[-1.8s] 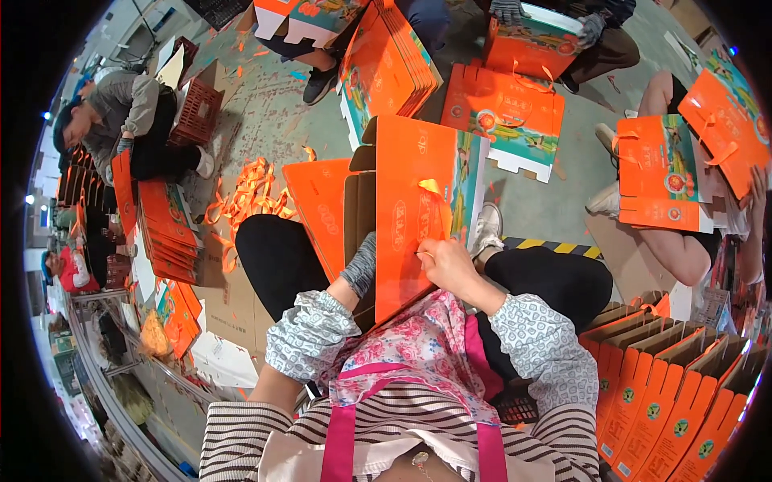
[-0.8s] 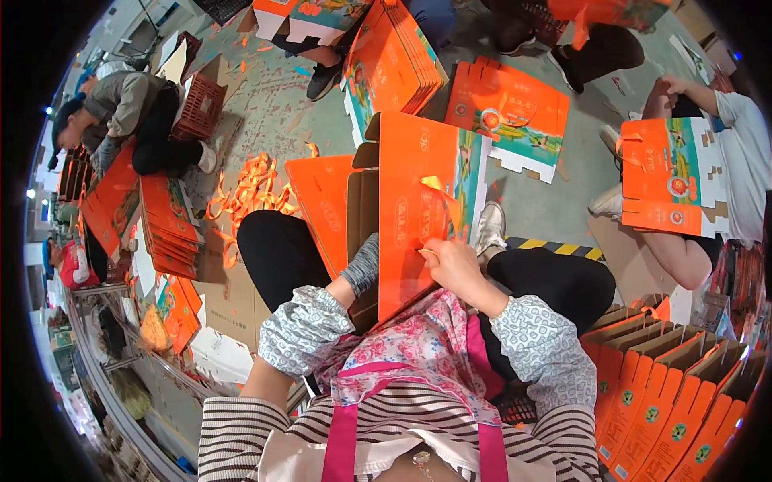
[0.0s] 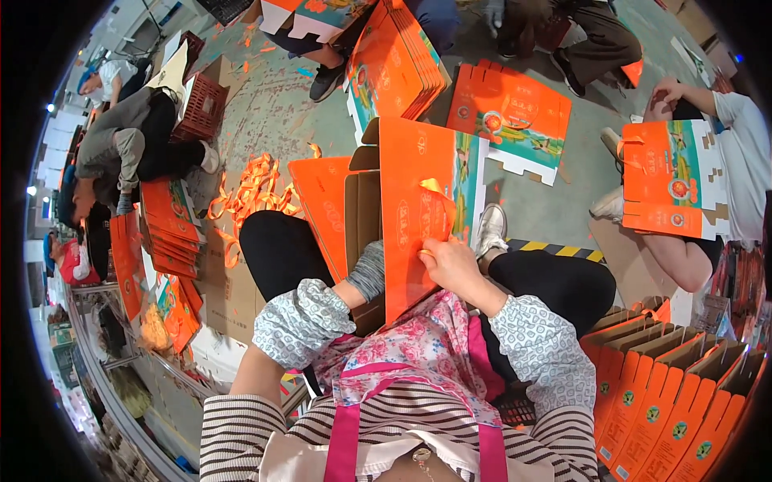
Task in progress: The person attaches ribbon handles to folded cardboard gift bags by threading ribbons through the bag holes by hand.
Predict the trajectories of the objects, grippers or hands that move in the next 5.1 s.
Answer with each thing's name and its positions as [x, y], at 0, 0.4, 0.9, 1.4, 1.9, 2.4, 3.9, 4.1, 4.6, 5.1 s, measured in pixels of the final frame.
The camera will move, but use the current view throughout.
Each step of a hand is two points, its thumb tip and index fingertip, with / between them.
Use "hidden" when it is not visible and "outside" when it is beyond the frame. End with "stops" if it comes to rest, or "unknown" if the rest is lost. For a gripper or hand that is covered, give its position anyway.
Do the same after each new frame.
orange cardboard gift bag: [425, 211] [422, 208] [421, 208] [511, 167] [553, 146] [544, 155] stops
orange ribbon: [449, 208] [448, 205] [448, 205] [524, 193] [551, 121] [536, 141] hidden hidden hidden hidden
orange cardboard gift bag: [320, 205] [320, 205] [320, 205] [364, 227] [373, 224] [369, 216] stops
orange ribbon: hidden hidden hidden hidden hidden hidden [312, 219] [289, 209] [248, 200] [429, 253]
left hand: [406, 254]/[411, 247] [406, 253]/[409, 247] [410, 250]/[414, 240] [395, 239]/[404, 224] [405, 293]/[408, 278] [317, 265]/[314, 246] [302, 232]/[301, 231] [281, 222]/[280, 216] [256, 219]/[253, 207] [415, 272]/[425, 256]
right hand: [424, 255]/[431, 254] [423, 256]/[429, 253] [426, 252]/[437, 254] [530, 190]/[520, 182] [547, 125]/[557, 113] [449, 214]/[449, 191] [284, 293]/[284, 262] [283, 291]/[280, 259] [311, 247]/[310, 228] [456, 196]/[425, 213]

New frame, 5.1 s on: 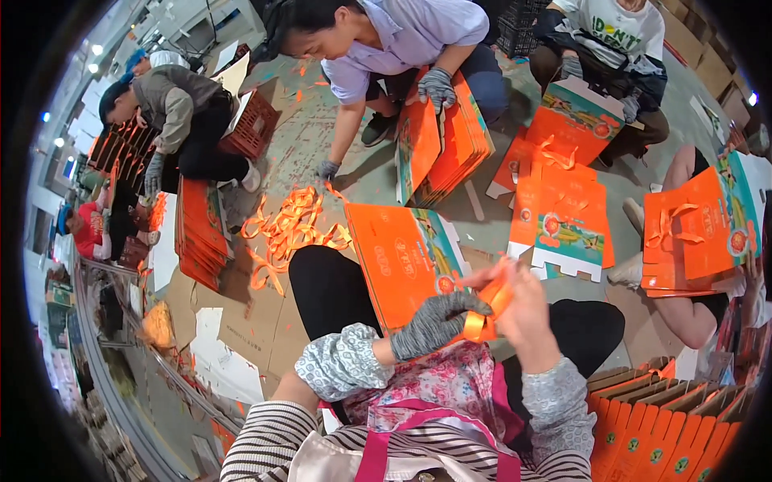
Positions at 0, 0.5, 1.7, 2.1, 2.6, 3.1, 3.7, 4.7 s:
orange cardboard gift bag: [408, 263] [412, 274] [498, 282] [500, 272] [496, 263] stops
orange ribbon: [487, 304] [537, 270] [553, 270] [554, 268] [518, 292] [514, 292] [513, 280] [516, 274]
left hand: [470, 320]/[480, 307] [387, 273]/[366, 253] [488, 291]/[501, 284] [512, 253]/[523, 252] [491, 242]/[506, 246] [490, 243]/[505, 250] [498, 250]/[510, 250] [493, 247]/[505, 245]
right hand: [519, 258]/[493, 270] [574, 215]/[562, 216] [576, 210]/[570, 214] [576, 214]/[569, 213] [526, 256]/[523, 258] [520, 257]/[517, 259] stops

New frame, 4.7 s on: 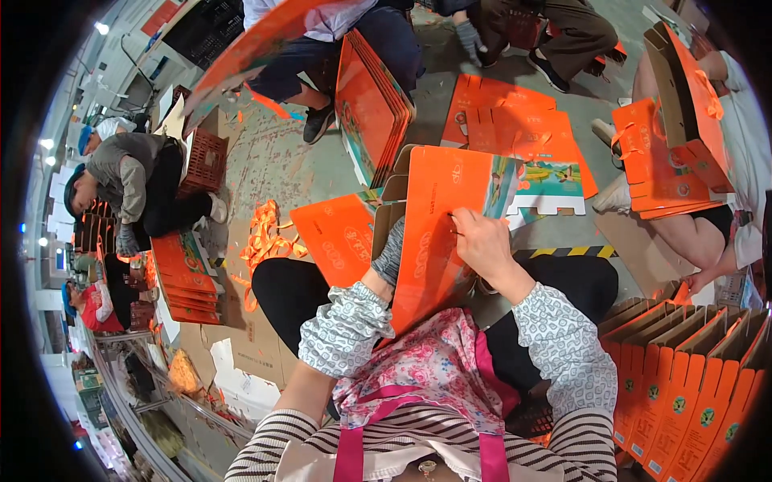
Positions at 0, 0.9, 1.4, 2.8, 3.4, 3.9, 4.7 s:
orange cardboard gift bag: [444, 229] [442, 239] [439, 241] [436, 245] [413, 243] stops
orange ribbon: [461, 239] [456, 234] [458, 229] [454, 231] [505, 191] [483, 220] [449, 229]
left hand: [427, 217]/[441, 210] [436, 231]/[445, 225] [429, 222]/[438, 219] [425, 224]/[431, 219] [387, 227]/[387, 216] [384, 234]/[393, 232] [401, 251]/[409, 250]
right hand: [463, 225]/[461, 220] [458, 235]/[459, 228] [456, 225]/[459, 222] [456, 225]/[458, 221] [586, 192]/[577, 175] [590, 172]/[581, 165] [431, 271]/[433, 270]

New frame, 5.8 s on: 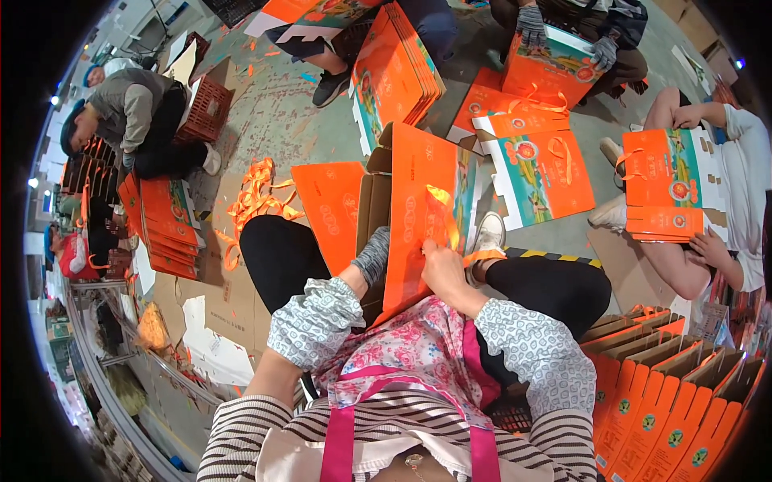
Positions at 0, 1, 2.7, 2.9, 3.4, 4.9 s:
right hand: [430, 262]/[429, 256] [430, 250]/[429, 249] [431, 254]/[431, 248] [431, 253]/[429, 248] [436, 240]/[435, 240] [432, 255]/[429, 249]

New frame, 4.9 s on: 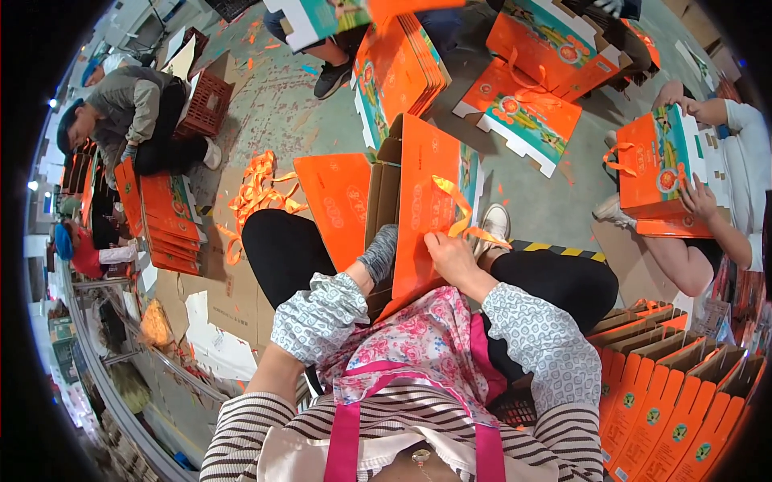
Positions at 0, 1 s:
orange cardboard gift bag: [431, 211] [427, 181]
orange ribbon: [463, 217] [461, 173]
left hand: [412, 226]/[417, 233] [379, 219]/[387, 207]
right hand: [439, 248]/[436, 242] [481, 195]/[480, 194]

